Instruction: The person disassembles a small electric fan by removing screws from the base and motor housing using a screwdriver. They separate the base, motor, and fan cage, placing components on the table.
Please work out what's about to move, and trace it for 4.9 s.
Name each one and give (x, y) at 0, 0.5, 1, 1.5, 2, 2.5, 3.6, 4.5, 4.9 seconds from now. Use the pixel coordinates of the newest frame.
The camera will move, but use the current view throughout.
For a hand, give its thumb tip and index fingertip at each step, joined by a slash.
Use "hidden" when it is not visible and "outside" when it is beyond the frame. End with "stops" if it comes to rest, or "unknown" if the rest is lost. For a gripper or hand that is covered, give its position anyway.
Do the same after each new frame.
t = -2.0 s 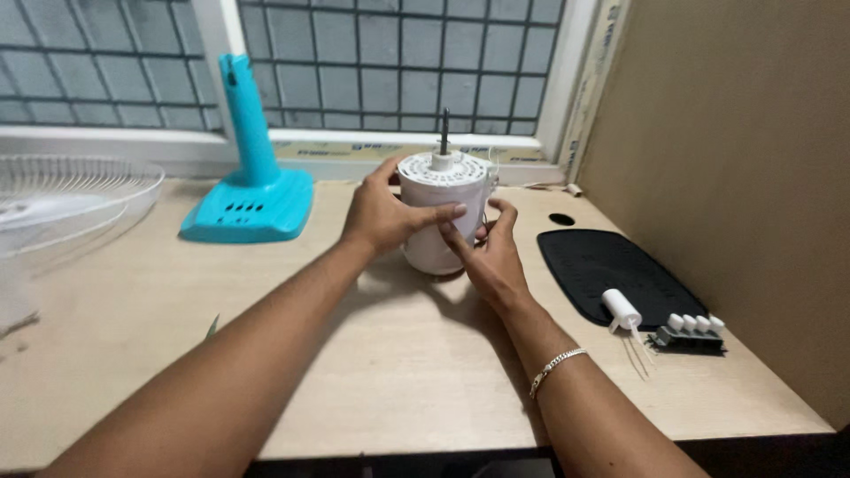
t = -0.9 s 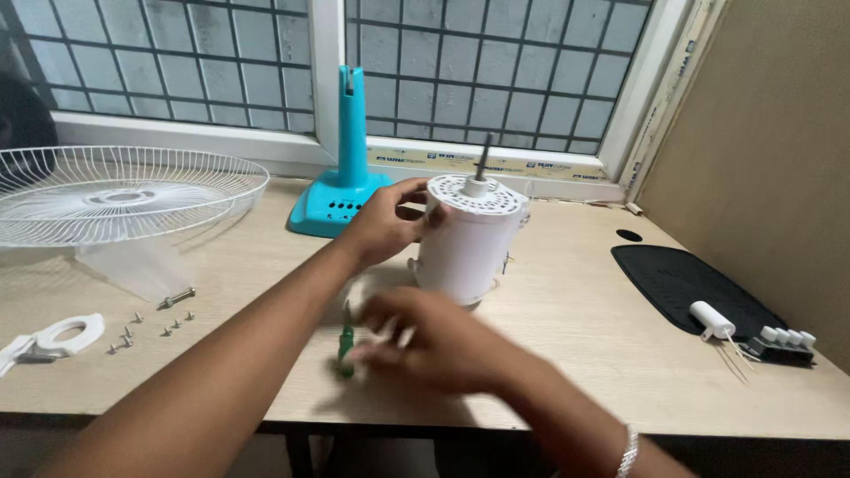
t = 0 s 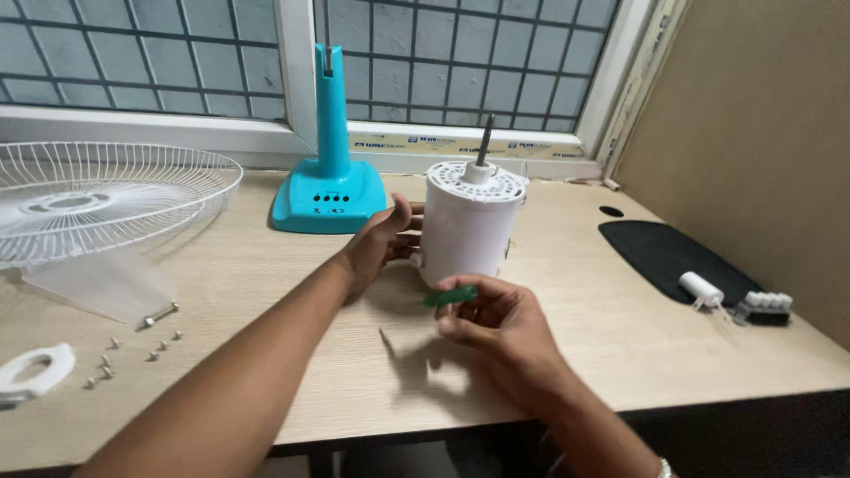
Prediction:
white fan motor: (469, 226) (461, 230) (457, 189) (449, 195) (445, 197) (458, 200) (455, 199) (455, 197) (473, 191)
green screwdriver: (441, 297) (602, 189) (530, 191) (499, 203) (497, 203) (514, 212) (518, 213) (505, 225) (502, 226)
left hand: (399, 197)/(437, 212) (455, 297)/(444, 213) (453, 244)/(439, 162) (433, 221)/(431, 158) (405, 183)/(416, 158) (467, 212)/(430, 166) (464, 208)/(430, 173) (459, 202)/(426, 231) (470, 203)/(482, 227)
right hand: (447, 322)/(441, 296) (625, 167)/(601, 186) (521, 177)/(504, 170) (485, 203)/(490, 173) (481, 199)/(482, 179) (503, 200)/(480, 211) (516, 209)/(512, 202) (510, 222)/(498, 242) (511, 220)/(501, 247)

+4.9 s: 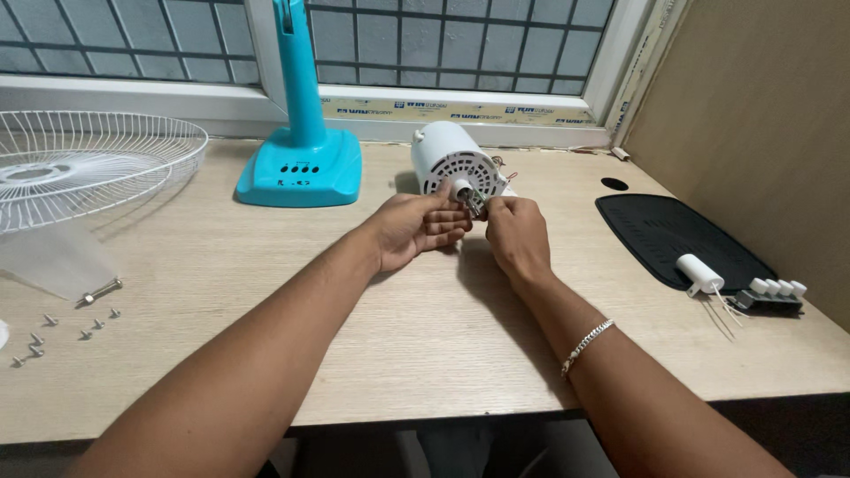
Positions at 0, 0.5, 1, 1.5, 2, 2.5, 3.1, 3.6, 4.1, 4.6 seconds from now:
white fan motor: (454, 167) (445, 171) (447, 171) (443, 171) (427, 168) (425, 166) (433, 166) stops
green screwdriver: (482, 207) (482, 200) (476, 198) (467, 209) (461, 216) (468, 203) (464, 210) (467, 211) (475, 210) (484, 204)
left hand: (449, 181)/(464, 208) (440, 172)/(446, 199) (445, 187)/(447, 208) (434, 190)/(442, 198) (420, 189)/(429, 189) (432, 190)/(439, 193) (434, 190)/(445, 195) stops
right hand: (496, 200)/(484, 230) (485, 194)/(474, 221) (480, 201)/(466, 210) (476, 205)/(466, 226) (463, 206)/(454, 224) (475, 195)/(459, 218) (473, 198)/(459, 222) (474, 200)/(461, 223) (483, 198)/(470, 209) (468, 205)/(474, 197)

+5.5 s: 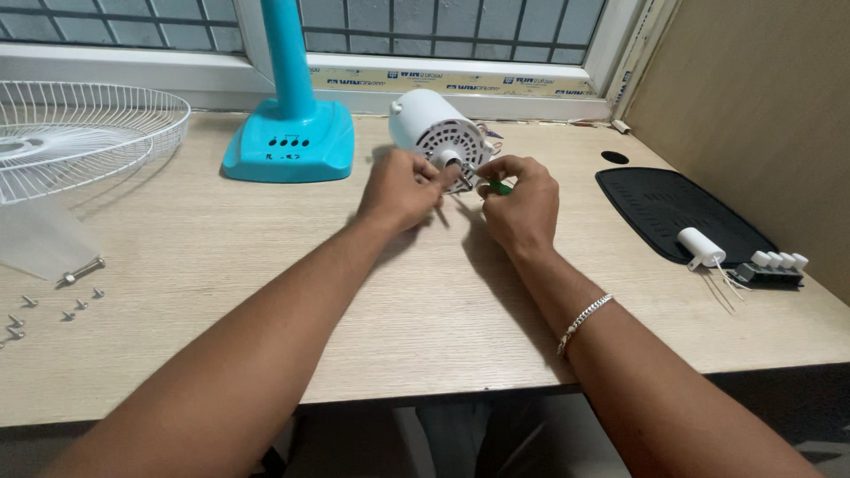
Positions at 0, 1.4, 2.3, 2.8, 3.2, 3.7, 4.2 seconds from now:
white fan motor: (438, 138) (434, 142) (418, 145) (412, 149) (405, 154) stops
green screwdriver: (491, 185) (473, 169) (466, 172) (455, 178) (458, 166) (448, 175) (446, 179)
left hand: (453, 174)/(441, 190) (408, 163)/(404, 137) (413, 131)/(385, 168) (404, 135)/(422, 119) (405, 119)/(396, 125) (400, 117)/(400, 109) (398, 117)/(398, 111)
right hand: (488, 190)/(480, 174) (460, 165)/(449, 193) (451, 179)/(449, 180) (439, 179)/(439, 178) (462, 168)/(454, 181) (448, 170)/(441, 188) (441, 177)/(441, 199)

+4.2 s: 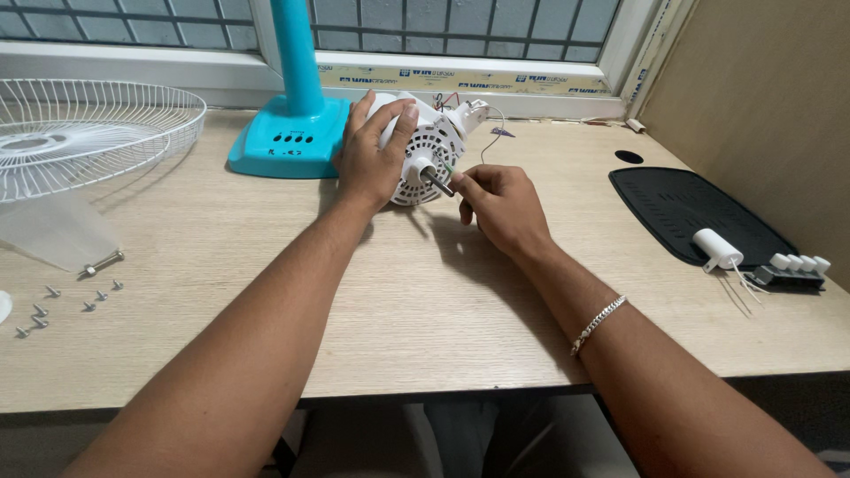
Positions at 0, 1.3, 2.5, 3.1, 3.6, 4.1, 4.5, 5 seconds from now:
green screwdriver: (460, 177) (479, 174) (482, 172) (481, 172) (481, 174) (483, 172) (484, 170) (488, 166)
right hand: (455, 175)/(454, 197) (463, 165)/(467, 175) (465, 170)/(472, 176) (468, 169)/(472, 174) (466, 165)/(466, 171) (472, 157)/(472, 168) (467, 163)/(473, 165) (467, 161)/(474, 158)

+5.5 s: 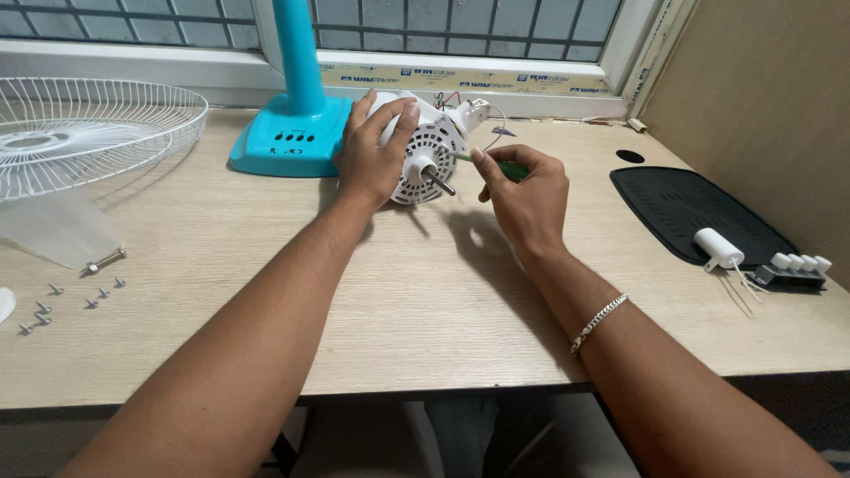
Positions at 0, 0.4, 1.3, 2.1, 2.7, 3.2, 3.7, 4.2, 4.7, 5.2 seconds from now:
green screwdriver: (491, 165) (491, 164) (496, 152) (487, 134) (507, 132) (506, 142) (500, 142) (493, 142) (496, 149) (492, 142)
left hand: (414, 111)/(413, 107) (414, 112)/(411, 107) (415, 110)/(413, 104) (409, 112)/(413, 103) (409, 113)/(415, 103) (438, 166)/(418, 101) (435, 164)/(416, 102) stops
right hand: (475, 157)/(481, 162) (474, 157)/(481, 162) (482, 140)/(504, 136) (485, 116)/(482, 129) (510, 103)/(507, 132) (483, 133)/(498, 131) (494, 129)/(489, 143) (480, 138)/(481, 140) stops

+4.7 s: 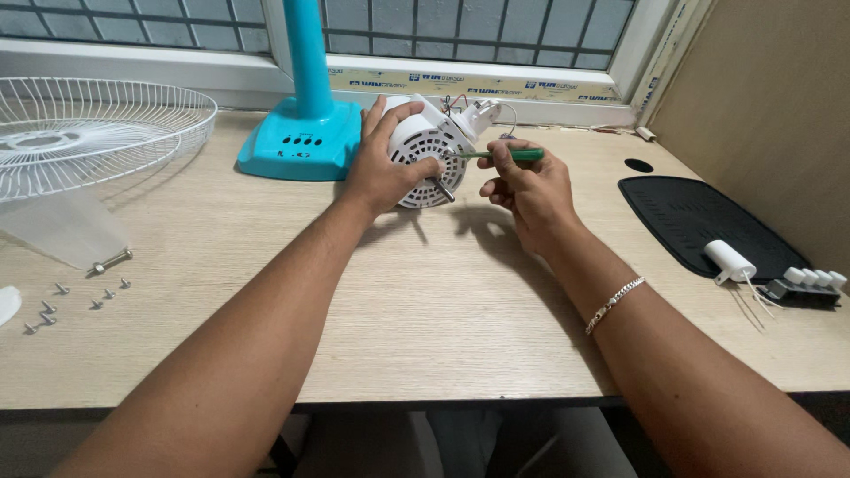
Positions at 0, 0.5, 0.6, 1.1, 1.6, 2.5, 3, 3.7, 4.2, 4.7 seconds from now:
right hand: (498, 144)/(494, 146) (493, 144)/(490, 145) (494, 142)/(488, 145) (492, 141)/(491, 140) (493, 141)/(492, 145) (497, 133)/(493, 135) (495, 140)/(493, 138) (478, 158)/(478, 145) (487, 144)/(487, 140) (487, 156)/(489, 151)

